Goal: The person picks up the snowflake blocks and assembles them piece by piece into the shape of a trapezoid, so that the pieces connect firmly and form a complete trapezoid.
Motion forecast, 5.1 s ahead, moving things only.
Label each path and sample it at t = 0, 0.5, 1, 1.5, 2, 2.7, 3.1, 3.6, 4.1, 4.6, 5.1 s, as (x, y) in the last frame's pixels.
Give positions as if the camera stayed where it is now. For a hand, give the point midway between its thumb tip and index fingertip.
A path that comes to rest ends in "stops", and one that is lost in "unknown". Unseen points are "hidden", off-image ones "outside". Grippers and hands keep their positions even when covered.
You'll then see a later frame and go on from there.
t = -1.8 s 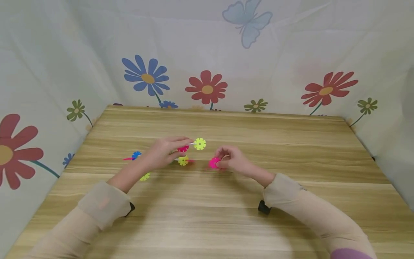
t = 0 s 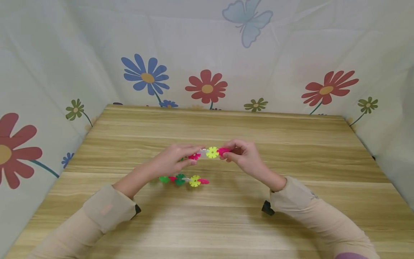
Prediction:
multicolored snowflake block chain: (178, 177) (179, 178) (178, 176) (166, 159) (153, 152) (147, 153) (147, 153) (148, 153) (150, 153) (155, 159) (164, 169)
pink snowflake block: (224, 152) (224, 150) (222, 146) (203, 124) (183, 116) (177, 119) (177, 121) (180, 122) (182, 124) (189, 124) (199, 125)
yellow snowflake block: (144, 175) (144, 175) (144, 175) (144, 175) (144, 175) (144, 175) (144, 175) (143, 175) (175, 182) (191, 186) (201, 189)
yellow snowflake block: (213, 153) (214, 152) (213, 147) (195, 128) (175, 120) (170, 123) (170, 125) (172, 127) (174, 128) (181, 129) (191, 131)
left hand: (199, 155) (200, 156) (202, 151) (185, 135) (167, 128) (161, 131) (161, 133) (163, 134) (165, 135) (172, 138) (182, 141)
right hand: (218, 152) (218, 150) (217, 144) (211, 145) (181, 168) (148, 190) (148, 192) (144, 193) (173, 192) (186, 187) (196, 188)

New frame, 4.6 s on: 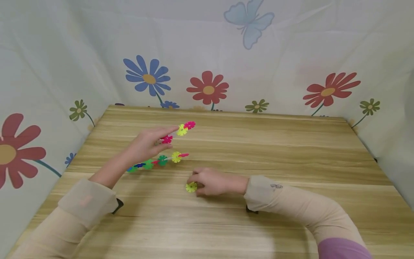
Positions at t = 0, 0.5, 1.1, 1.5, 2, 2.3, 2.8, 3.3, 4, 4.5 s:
multicolored snowflake block chain: (156, 160) (165, 170) (179, 176) (181, 184) (180, 185) (179, 185) (187, 180) (193, 175) (200, 177) (202, 180)
pink snowflake block: (190, 125) (199, 126) (213, 136) (221, 147) (225, 153) (238, 140) (227, 150) (227, 146) (218, 145) (209, 150)
yellow snowflake block: (191, 187) (201, 190) (225, 184) stops
yellow snowflake block: (182, 130) (192, 132) (206, 142) (212, 152) (217, 157) (229, 146) (220, 152) (216, 149) (207, 147) (200, 151)
left hand: (173, 139) (183, 142) (196, 150) (202, 158) (205, 162) (200, 164) (197, 147) (202, 142) (190, 135) (185, 144)
right hand: (187, 188) (197, 188) (217, 162) (208, 149) (212, 157) (223, 147) (217, 151) (214, 147) (205, 144) (200, 153)

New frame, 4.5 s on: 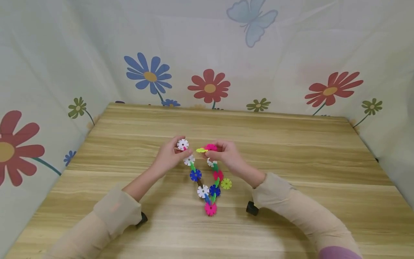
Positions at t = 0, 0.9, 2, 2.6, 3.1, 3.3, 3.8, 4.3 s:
multicolored snowflake block chain: (203, 179) (207, 187) (211, 193) (207, 190) (203, 189) (202, 189) (203, 189) (206, 189)
pink snowflake block: (211, 149) (207, 154) (209, 159) (204, 161) (199, 161) stops
yellow snowflake block: (226, 183) (226, 183) (226, 183) (226, 183) (226, 183) (227, 183) (232, 177) (225, 161)
yellow snowflake block: (202, 150) (198, 154) (202, 158) (196, 156) (192, 156) (190, 156) (190, 157) (193, 157)
left hand: (186, 143) (191, 148) (198, 154) (193, 153) stops
right hand: (202, 152) (197, 156) (198, 160) (220, 163) (219, 183) (220, 183) (227, 174) (221, 159)

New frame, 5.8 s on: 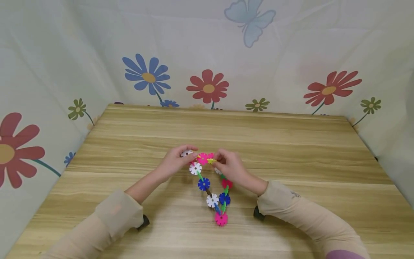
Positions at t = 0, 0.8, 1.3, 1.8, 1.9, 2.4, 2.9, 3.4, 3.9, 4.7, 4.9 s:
multicolored snowflake block chain: (210, 186) (212, 185) (217, 183) (220, 181) stops
left hand: (194, 151) (195, 150) (196, 153) (205, 159) (204, 159) (204, 163) (203, 164) (203, 164) (204, 156) (206, 156) (207, 157)
right hand: (209, 162) (208, 160) (209, 156) (207, 159) (207, 158) (209, 155) (206, 158) (214, 157) (215, 158) (212, 150) (210, 149)

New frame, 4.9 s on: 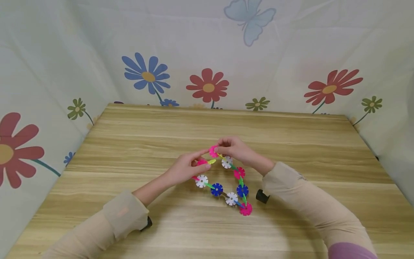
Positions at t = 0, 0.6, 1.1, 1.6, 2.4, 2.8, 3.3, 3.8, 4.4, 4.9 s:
multicolored snowflake block chain: (221, 182) (220, 184) (218, 186) (218, 188) (217, 188) (218, 188) (218, 181) (207, 164) (209, 163) (217, 152)
pink snowflake block: (202, 163) (199, 161) (197, 160) (198, 161) (197, 161) (198, 162) (197, 157) (183, 151) (183, 152) (194, 150)
yellow snowflake block: (212, 161) (209, 160) (207, 159) (208, 161) (207, 161) (208, 163) (207, 156) (191, 147) (191, 148) (197, 143)
left hand: (207, 157) (205, 162) (203, 161) (204, 163) (202, 163) (204, 164) (203, 158) (188, 149) (189, 147) (198, 147)
right hand: (210, 149) (211, 150) (212, 153) (211, 156) (211, 157) (210, 158) (208, 149) (218, 151) (222, 154) (229, 143)

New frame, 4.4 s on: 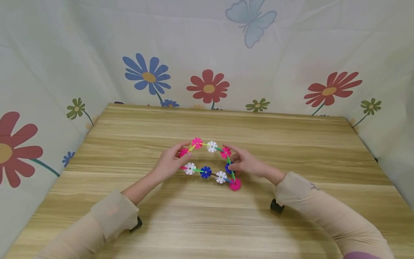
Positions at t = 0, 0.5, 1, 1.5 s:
multicolored snowflake block chain: (209, 164) (217, 153) (227, 146) (230, 147)
pink snowflake block: (184, 153) (194, 151) (206, 144) (209, 145)
yellow snowflake block: (191, 148) (197, 143) (208, 138) (211, 140)
left hand: (189, 148) (199, 147) (207, 141) (208, 142)
right hand: (222, 155) (229, 144) (234, 140) (237, 141)

